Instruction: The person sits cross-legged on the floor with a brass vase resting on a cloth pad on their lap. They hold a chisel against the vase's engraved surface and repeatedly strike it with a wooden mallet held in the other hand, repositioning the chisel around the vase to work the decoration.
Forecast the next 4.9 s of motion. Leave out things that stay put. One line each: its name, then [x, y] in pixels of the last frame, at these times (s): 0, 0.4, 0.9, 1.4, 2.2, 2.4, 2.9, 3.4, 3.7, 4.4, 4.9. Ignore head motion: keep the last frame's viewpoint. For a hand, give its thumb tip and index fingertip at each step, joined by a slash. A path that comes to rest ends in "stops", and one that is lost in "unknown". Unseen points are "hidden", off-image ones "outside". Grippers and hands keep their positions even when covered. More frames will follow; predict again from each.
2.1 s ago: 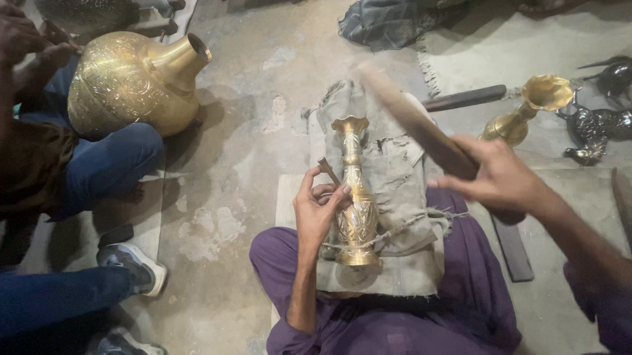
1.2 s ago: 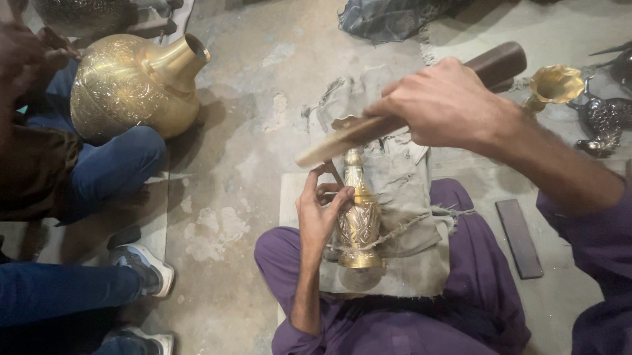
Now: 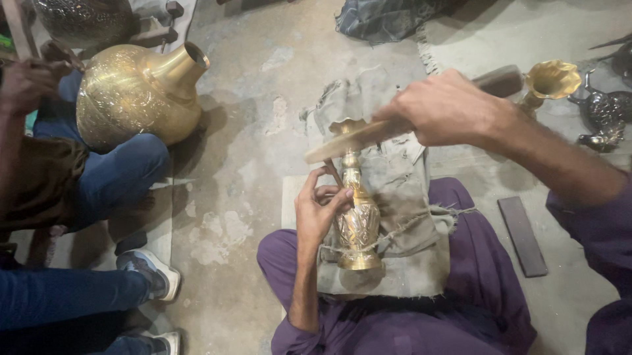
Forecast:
wooden mallet stick: [415, 118] [405, 106] [406, 113] [408, 114] [402, 116] [414, 123] [415, 123] [418, 125] [421, 122] [441, 142] [425, 133]
small metal chisel: [336, 175] [337, 175] [338, 175] [339, 175] [339, 177] [339, 177] [341, 177] [345, 179] stops
left hand: [349, 191]/[332, 170] [350, 192]/[335, 170] [351, 192]/[337, 168] [350, 193]/[338, 171] [350, 194]/[336, 169] [351, 195]/[339, 171] [351, 195]/[340, 170] stops
right hand: [423, 116]/[377, 117] [427, 111]/[375, 94] [429, 119]/[383, 99] [425, 123]/[389, 99] [426, 132]/[391, 94] [436, 130]/[391, 106] [438, 131]/[393, 108] [439, 129]/[397, 111] [438, 140]/[402, 102] [451, 141]/[419, 133] [443, 153]/[425, 115]

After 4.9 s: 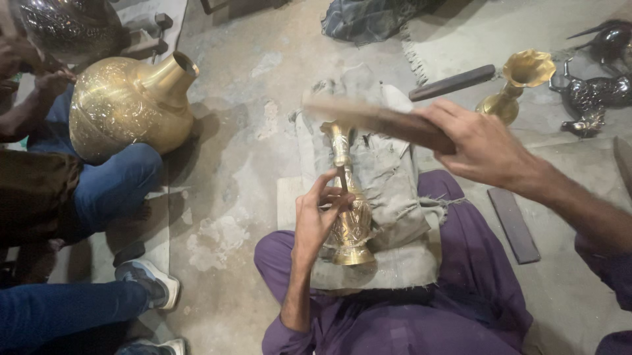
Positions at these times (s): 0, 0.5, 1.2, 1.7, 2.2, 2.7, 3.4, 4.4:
wooden mallet stick: [415, 129] [420, 146] [419, 154] [419, 142] [423, 142] [415, 151] [423, 165] [416, 147]
small metal chisel: [343, 180] [344, 181] [345, 183] [348, 185] [347, 189] stops
left hand: [349, 198]/[339, 170] [347, 199]/[339, 171] [347, 197]/[341, 176] [349, 201]/[343, 175] [350, 203]/[342, 175] [350, 204]/[342, 178] [351, 206]/[344, 182] [351, 209]/[339, 184]
right hand: [434, 149]/[413, 112] [442, 149]/[409, 132] [448, 159]/[413, 143] [431, 167]/[404, 128] [430, 159]/[415, 126] [433, 163]/[410, 134] [452, 166]/[417, 154] [441, 156]/[413, 123]

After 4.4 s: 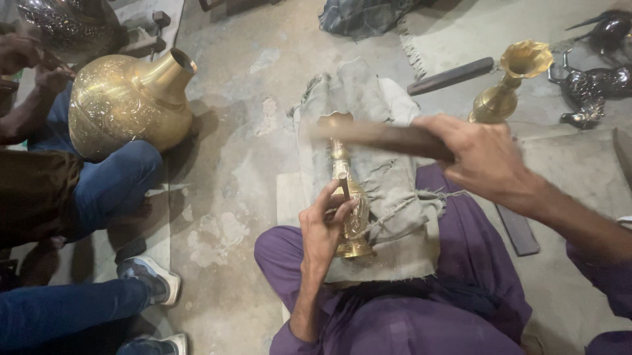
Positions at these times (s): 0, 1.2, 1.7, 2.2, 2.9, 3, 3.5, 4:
wooden mallet stick: [415, 141] [420, 152] [421, 158] [494, 202] [525, 220] [506, 217] [497, 240] [486, 253]
small metal chisel: [345, 188] [347, 194] [349, 197] [307, 178] [403, 196] [407, 204] [410, 228] [412, 231]
left hand: [350, 204]/[339, 179] [355, 208]/[341, 183] [359, 208]/[346, 189] [317, 190]/[299, 160] [385, 213]/[407, 194] [386, 219]/[412, 201] [385, 234]/[416, 224] [388, 234]/[417, 226]
right hand: [440, 150]/[411, 117] [457, 173]/[423, 137] [446, 175]/[424, 147] [417, 234]/[431, 226] [470, 250]/[482, 248] [474, 257]/[485, 249] [477, 261]/[496, 249] [495, 277]/[500, 251]

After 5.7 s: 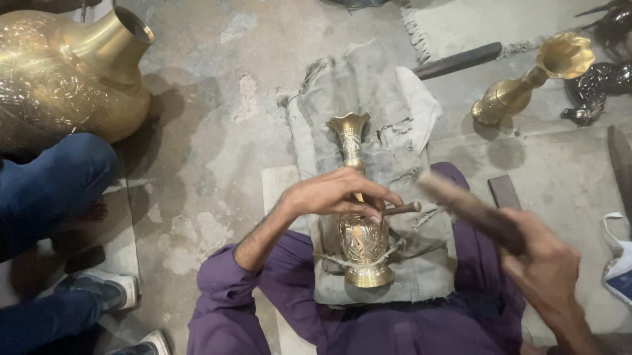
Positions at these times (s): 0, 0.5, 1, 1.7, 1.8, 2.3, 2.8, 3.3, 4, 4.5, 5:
wooden mallet stick: [484, 216] [481, 212] [480, 198] [483, 182] [509, 170] [485, 163] [485, 155] [481, 159] [485, 134] [467, 111] [460, 108]
small metal chisel: [401, 209] [402, 205] [394, 194] [386, 187] [385, 186] [382, 185] [378, 182] [377, 183] [373, 183] [369, 182] [361, 180]
left hand: [378, 221]/[405, 200] [383, 219]/[405, 196] [378, 211]/[394, 184] [374, 210]/[383, 180] [372, 210]/[382, 179] [374, 207]/[381, 177] [371, 207]/[373, 175] [371, 207]/[373, 175] [370, 205]/[370, 175] [368, 204]/[365, 175] [363, 202]/[358, 175]
right hand: [501, 246]/[505, 215] [507, 232]/[508, 208] [508, 224]/[505, 191] [508, 206]/[493, 168] [499, 190]/[509, 143] [500, 189]/[486, 140] [501, 176]/[481, 136] [509, 172]/[484, 141] [496, 163]/[465, 120] [486, 143]/[474, 92] [482, 136]/[463, 91]

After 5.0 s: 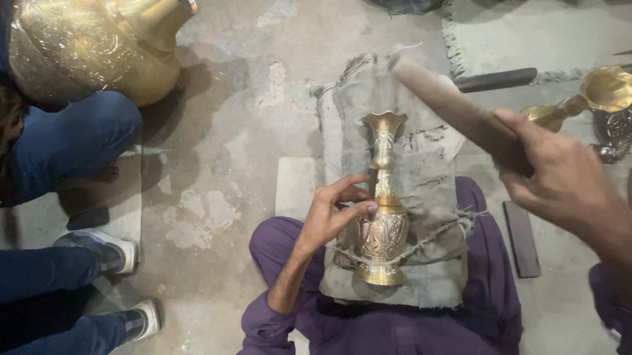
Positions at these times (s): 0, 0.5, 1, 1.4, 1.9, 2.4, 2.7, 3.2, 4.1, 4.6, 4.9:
wooden mallet stick: [484, 128] [433, 223] [390, 251] [397, 250] [457, 203] [422, 138] [398, 124] [428, 107] [434, 102] [449, 101] [455, 101]
small metal chisel: [372, 183] [305, 205] [314, 204] [305, 213] [325, 179] [322, 180] [320, 181] [323, 181] [325, 177] [330, 175] [330, 174]
slender engraved brass vase: [384, 216] [384, 216] [374, 198] [374, 202] [368, 210] stops
left hand: [371, 205]/[370, 178] [322, 212]/[307, 197] [333, 209]/[316, 197] [324, 219]/[306, 203] [342, 190]/[322, 171] [343, 190]/[327, 181] [342, 190]/[327, 184] [344, 190]/[325, 181] [345, 190]/[327, 178] [348, 189]/[334, 176] [348, 188]/[334, 177]
right hand: [501, 159]/[489, 111] [437, 268]/[427, 221] [406, 291]/[406, 241] [408, 291]/[402, 241] [418, 247]/[421, 234] [434, 177]/[432, 126] [397, 135]/[366, 106] [391, 115]/[353, 105] [418, 103]/[364, 99] [439, 103]/[381, 103] [447, 101]/[390, 97]

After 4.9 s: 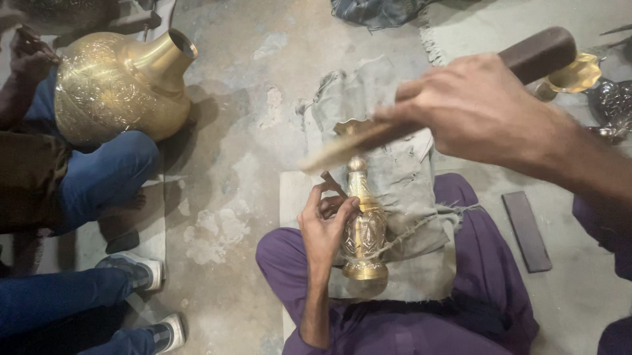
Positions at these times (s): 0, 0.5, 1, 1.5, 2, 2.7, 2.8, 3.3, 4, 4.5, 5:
wooden mallet stick: [439, 103] [456, 116] [461, 122] [458, 120] [450, 118] [458, 118] [482, 142] [488, 227] [480, 213] [486, 223] [498, 218]
small metal chisel: [335, 185] [341, 184] [345, 183] [346, 182] [348, 182] [356, 183] [356, 182] [365, 173] [400, 197] [402, 200] [398, 189]
left hand: [353, 197]/[339, 188] [358, 198]/[342, 183] [360, 199]/[346, 181] [361, 199]/[345, 181] [362, 199]/[347, 179] [365, 201]/[354, 180] [366, 201]/[354, 182] [361, 197]/[364, 157] [381, 212]/[405, 192] [381, 213]/[405, 194] [382, 207]/[400, 184]
right hand: [431, 103]/[377, 107] [446, 117]/[396, 122] [456, 125]/[409, 112] [459, 128]/[414, 118] [463, 128]/[411, 127] [472, 137]/[432, 105] [485, 142]/[442, 121] [426, 261]/[439, 238] [476, 246]/[494, 214] [482, 242]/[493, 211] [484, 226]/[487, 194]

